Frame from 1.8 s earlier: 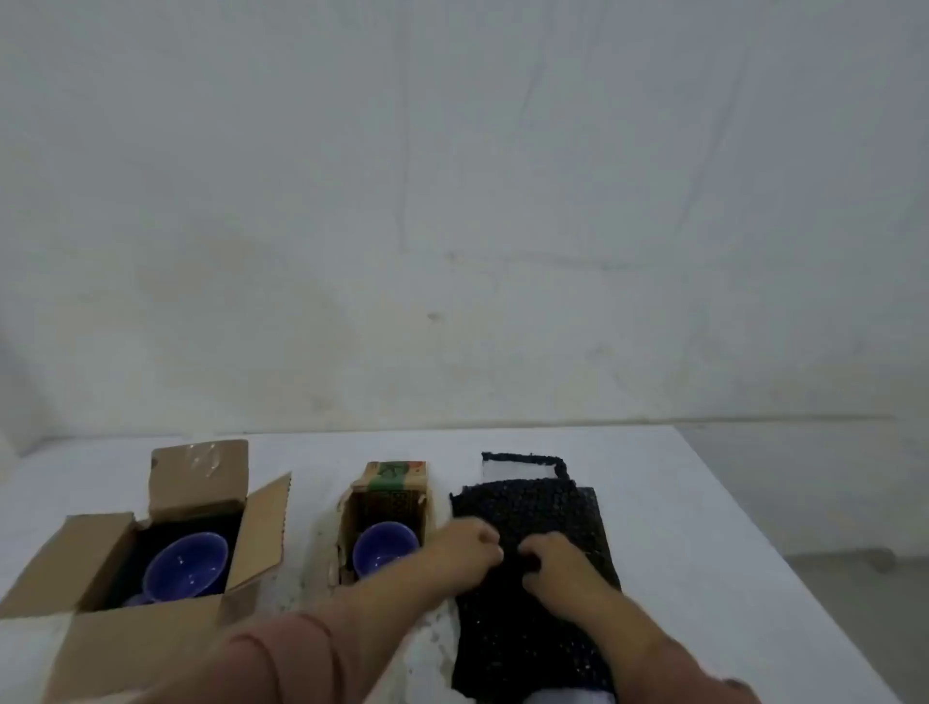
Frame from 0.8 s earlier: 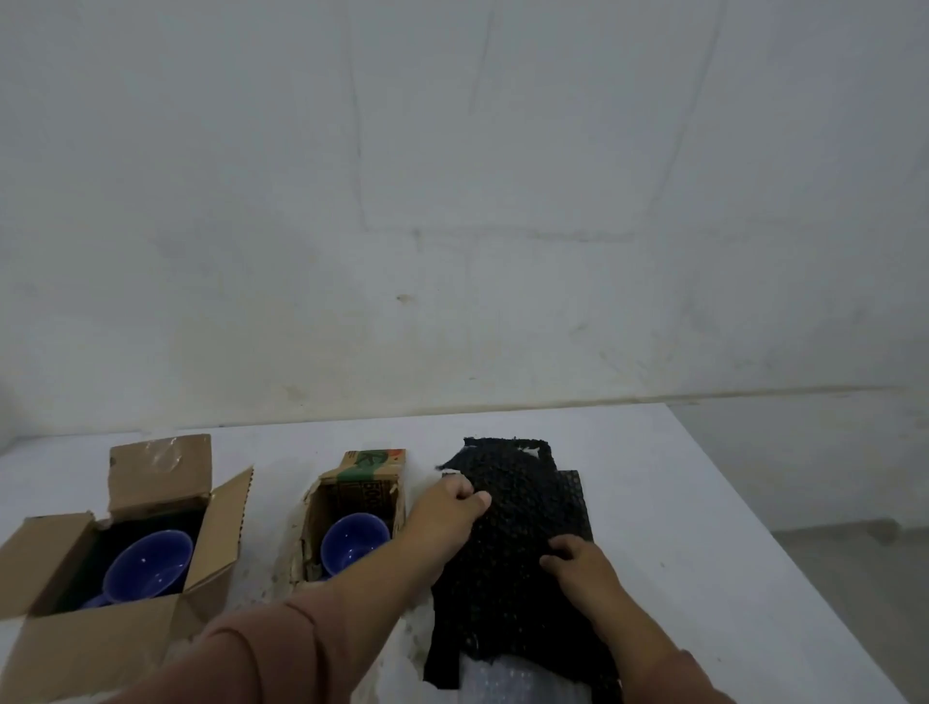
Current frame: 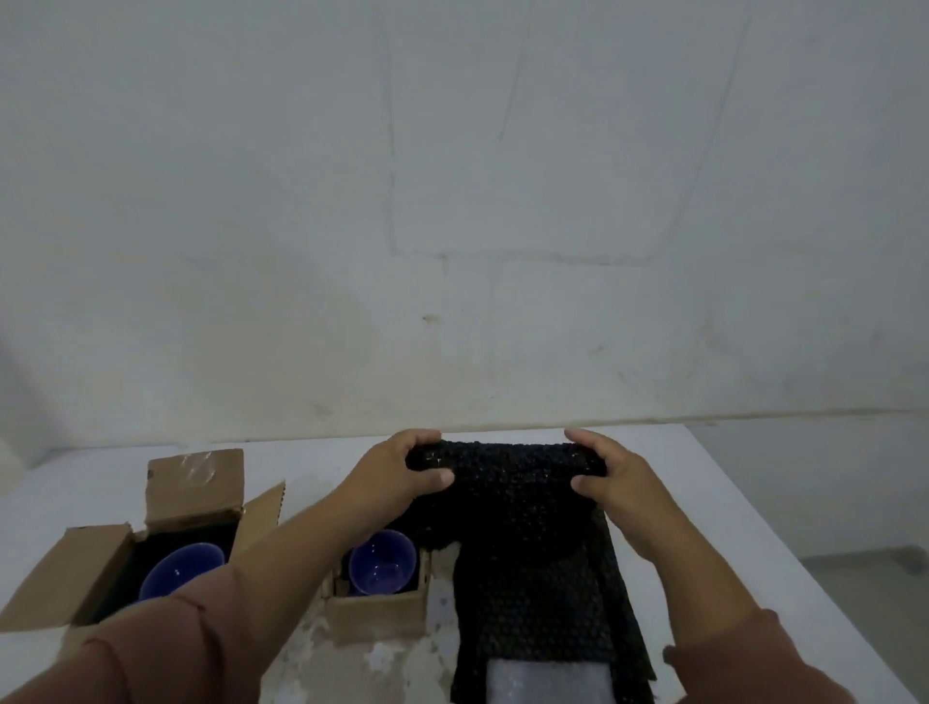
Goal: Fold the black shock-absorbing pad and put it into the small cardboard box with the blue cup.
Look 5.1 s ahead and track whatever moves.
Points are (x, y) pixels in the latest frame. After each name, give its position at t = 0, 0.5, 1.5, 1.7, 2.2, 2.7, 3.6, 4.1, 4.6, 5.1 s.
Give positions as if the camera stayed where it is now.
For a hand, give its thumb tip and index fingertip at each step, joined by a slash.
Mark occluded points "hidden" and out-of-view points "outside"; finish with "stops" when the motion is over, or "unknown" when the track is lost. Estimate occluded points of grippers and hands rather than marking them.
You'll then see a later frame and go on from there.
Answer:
black bubble-textured pad: (501, 502) (449, 477) (376, 502) (376, 504) (385, 501) (381, 532) (384, 526) (385, 517) stops
dark grey bubble-textured pad: (540, 607) (540, 607) (540, 607) (540, 607) (540, 607) (540, 607) (540, 607) (540, 607) (534, 566) (469, 528)
left hand: (449, 467)/(447, 433) (432, 449)/(432, 451) (328, 508)/(341, 476) (307, 499)/(334, 496) (351, 516)/(365, 493) (347, 537)/(360, 500) (354, 533)/(358, 522) (479, 564)/(500, 554) (509, 562)/(499, 569) (435, 488)/(427, 499)
right hand: (569, 479)/(555, 438) (482, 397)/(492, 362) (413, 503)/(399, 470) (434, 487)/(401, 483) (403, 491)/(391, 466) (395, 508)/(386, 492) (420, 560)/(412, 545) (523, 567)/(515, 554) (522, 609)/(515, 568) (521, 545)/(534, 541)

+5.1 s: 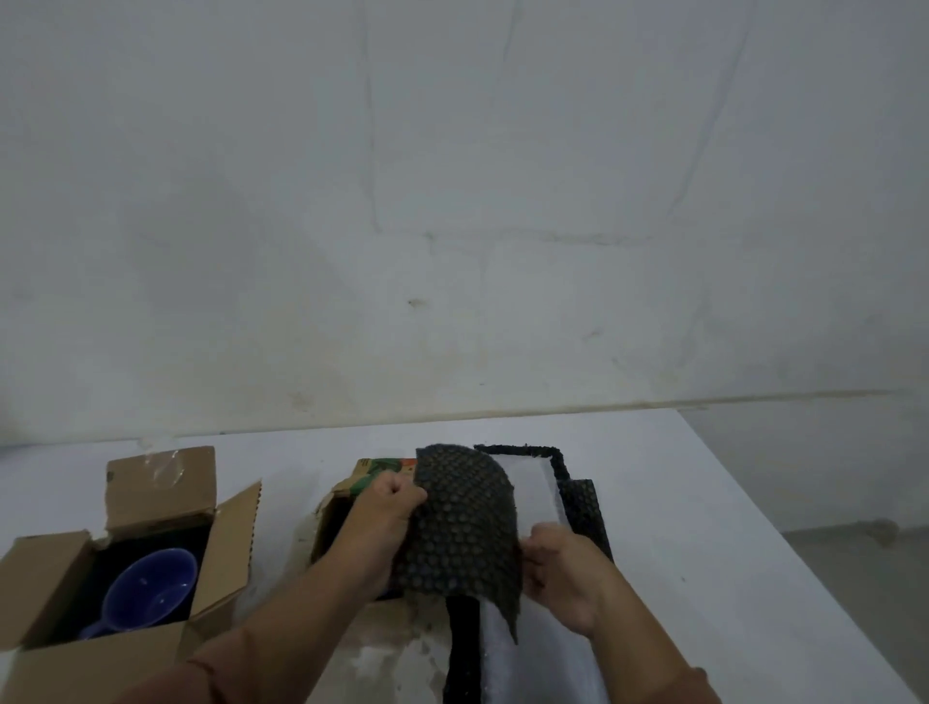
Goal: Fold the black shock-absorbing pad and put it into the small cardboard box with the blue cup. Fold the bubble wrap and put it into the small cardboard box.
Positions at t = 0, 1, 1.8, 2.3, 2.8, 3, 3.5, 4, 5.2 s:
dark grey bubble-textured pad: (462, 530) (327, 498) (321, 528) (330, 539) (353, 588) (355, 592) hidden hidden hidden
clear bubble wrap sheet: (540, 624) (540, 624) (540, 624) (540, 624) (540, 624) (540, 624) (540, 624) (540, 624) (537, 598)
left hand: (425, 488)/(416, 500) (350, 489)/(354, 479) (327, 521)/(332, 483) (330, 526)/(343, 527) (343, 581)/(373, 576) (340, 587)/(376, 581) (338, 583)/(358, 583) (352, 557)/(354, 522) (509, 593)/(502, 604)
right hand: (517, 545)/(531, 542) (373, 483)/(368, 475) (373, 486)/(366, 479) (386, 518)/(377, 518) (394, 568)/(393, 583) (388, 574)/(404, 582) (397, 558)/(396, 572) (404, 538)/(399, 525) (536, 611)/(527, 591)

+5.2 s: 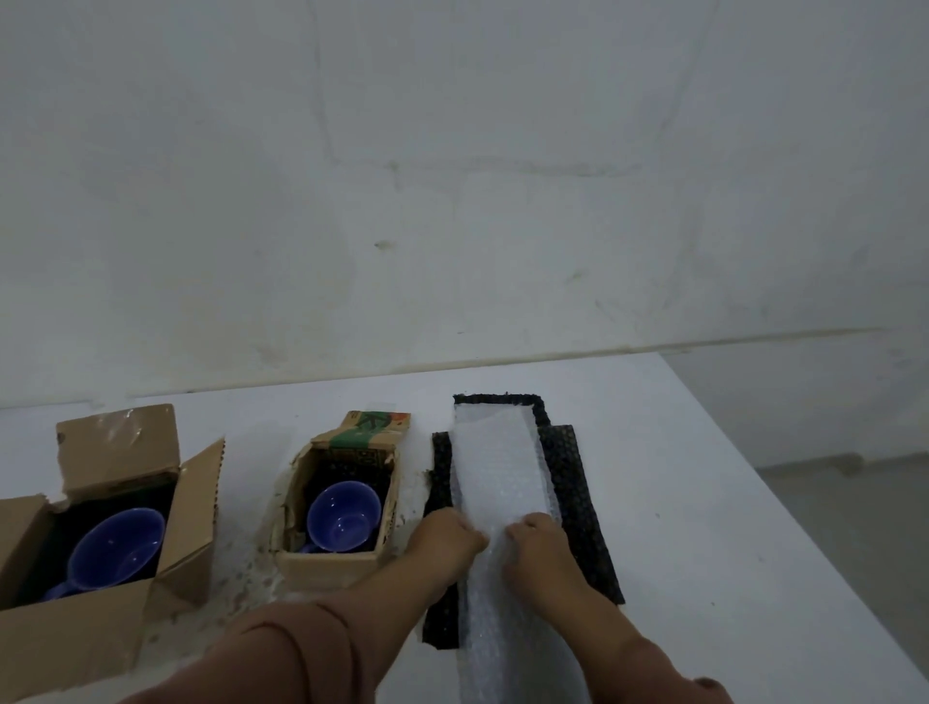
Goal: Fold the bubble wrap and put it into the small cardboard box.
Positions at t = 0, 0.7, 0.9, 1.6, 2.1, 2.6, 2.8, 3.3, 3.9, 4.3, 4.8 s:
clear bubble wrap sheet: (501, 544) (484, 535) (456, 514) (377, 458) (357, 523) (317, 504) (331, 500) (328, 503) (331, 507) (349, 505) (340, 509)
left hand: (486, 536)/(477, 547) (440, 461)/(434, 405) (413, 437)/(417, 426) (365, 458)/(380, 433) (305, 437)/(339, 451) (290, 479)/(293, 439) (290, 482)/(316, 454) (288, 509)/(311, 468) (305, 520)/(324, 460) (308, 514)/(332, 475) (472, 554)/(481, 556)
right hand: (514, 552)/(505, 534) (512, 463)/(507, 426) (480, 455)/(474, 426) (423, 456)/(414, 431) (412, 462)/(396, 468) (387, 458)/(358, 452) (384, 462)/(365, 445) (357, 527)/(370, 460) (365, 524)/(354, 458) (405, 470)/(392, 442) (509, 563)/(502, 536)

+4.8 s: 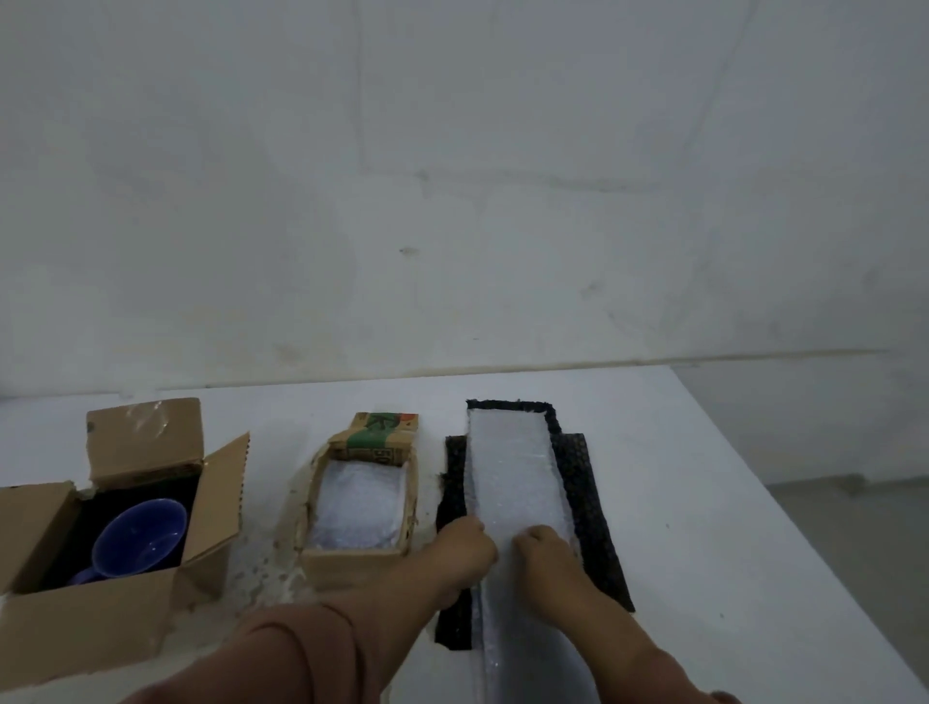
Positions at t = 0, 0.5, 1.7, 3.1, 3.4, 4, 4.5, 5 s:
clear bubble wrap sheet: (518, 537) (519, 542) (466, 412) (354, 498) (367, 501) stops
left hand: (486, 557)/(496, 559) (495, 543)/(494, 541) (425, 417)/(419, 367) (316, 474)/(325, 416) (328, 506)/(337, 454) (326, 531)/(345, 458) (321, 519)/(339, 465) (320, 529)/(340, 467)
right hand: (523, 568)/(515, 541) (514, 574)/(513, 531) (495, 363)/(497, 368) (411, 465)/(384, 467) (411, 466)/(385, 458) (398, 529)/(400, 475) (396, 538)/(391, 466) (389, 542)/(382, 469)

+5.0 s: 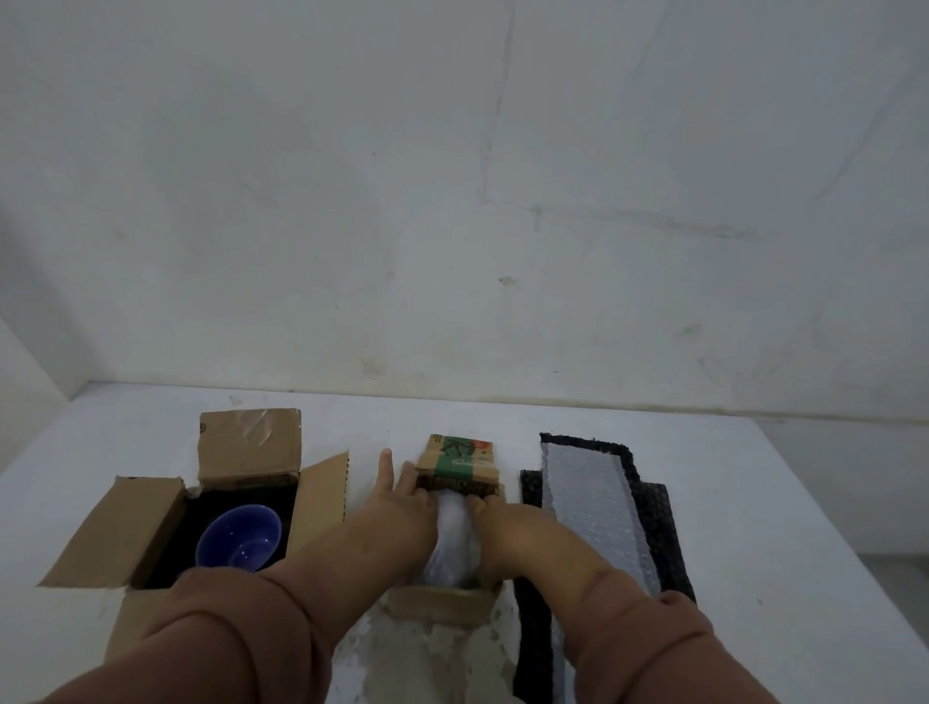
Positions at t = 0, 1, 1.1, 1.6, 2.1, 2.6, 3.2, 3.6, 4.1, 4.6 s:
clear bubble wrap sheet: (595, 523) (595, 523) (595, 523) (612, 590) (607, 517) (594, 447) (545, 509) (484, 522) (462, 529) (455, 534)
left hand: (407, 558)/(425, 493) (560, 579)/(578, 557) (575, 605)/(584, 596) (602, 591)/(598, 589) (599, 465)/(588, 411) (581, 467)/(568, 426) (496, 476)/(510, 473) (436, 491)/(440, 475) (417, 506)/(428, 473) (410, 543)/(429, 490)
right hand: (473, 580)/(464, 500) (605, 573)/(596, 560) (616, 591)/(606, 604) (620, 587)/(605, 592) (651, 499)/(652, 436) (649, 407)/(674, 406) (584, 487)/(576, 479) (541, 481)/(522, 478) (507, 487)/(479, 474) (492, 559)/(489, 500)

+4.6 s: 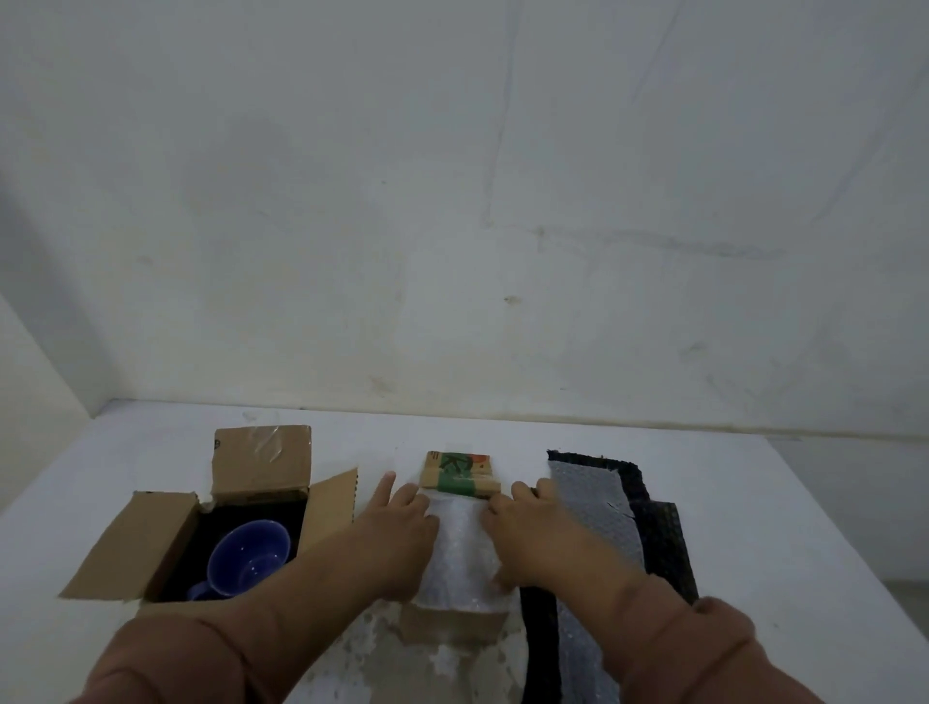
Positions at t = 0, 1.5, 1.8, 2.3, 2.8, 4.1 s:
clear bubble wrap sheet: (599, 530) (599, 530) (599, 530) (599, 530) (599, 530) (608, 585)
left hand: (415, 560)/(435, 507) (418, 585)/(434, 518) (423, 583)/(438, 513) (432, 586)/(442, 496) (430, 576)/(455, 494) (590, 528)/(561, 445)
right hand: (497, 577)/(495, 517) (486, 583)/(479, 518) (485, 589)/(474, 516) (487, 591)/(482, 529) (488, 564)/(472, 511) (647, 550)/(646, 498)

